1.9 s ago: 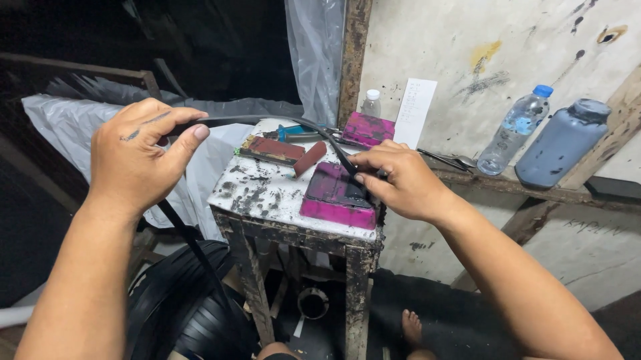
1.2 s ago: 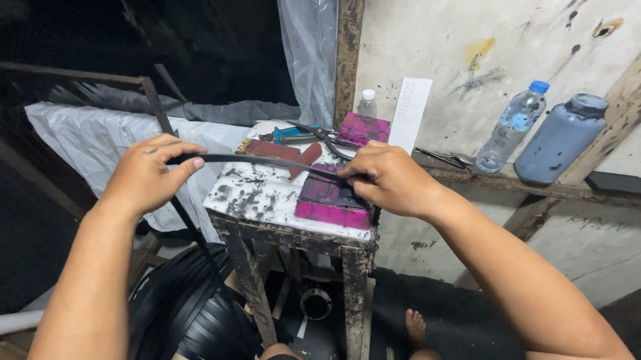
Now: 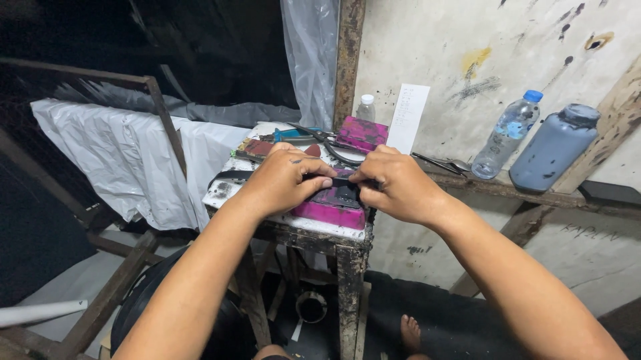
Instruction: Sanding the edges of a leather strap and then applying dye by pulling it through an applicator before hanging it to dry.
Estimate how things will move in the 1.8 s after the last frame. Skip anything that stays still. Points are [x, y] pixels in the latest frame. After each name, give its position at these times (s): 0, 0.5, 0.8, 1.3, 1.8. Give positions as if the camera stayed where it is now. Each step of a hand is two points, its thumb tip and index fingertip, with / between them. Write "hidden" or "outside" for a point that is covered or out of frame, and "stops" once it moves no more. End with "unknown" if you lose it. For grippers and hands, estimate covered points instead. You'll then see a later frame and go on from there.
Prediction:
long black leather strap: [230, 175] [347, 183] [360, 184] [388, 189] [411, 195]
right hand: [361, 187]/[358, 185] [386, 191]/[383, 189] [410, 193]/[408, 192] [459, 204]/[457, 204] [521, 223]/[514, 219]

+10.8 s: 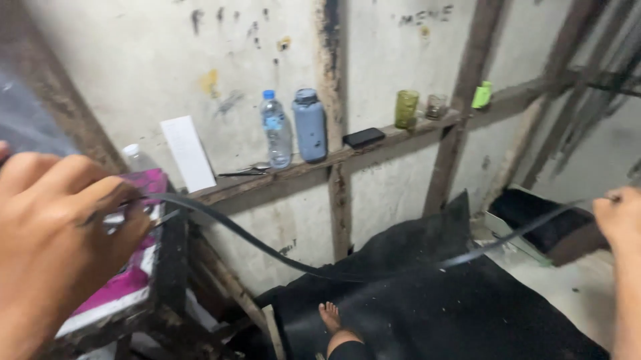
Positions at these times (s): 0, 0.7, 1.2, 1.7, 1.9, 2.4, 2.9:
long black leather strap: [346, 277] [302, 275] [391, 221] [450, 128] [526, 140] outside outside
right hand: [602, 202]/[611, 204] [596, 259]/[597, 260] [557, 294]/[551, 295] [583, 313]/[574, 317] [620, 314]/[612, 314] outside outside

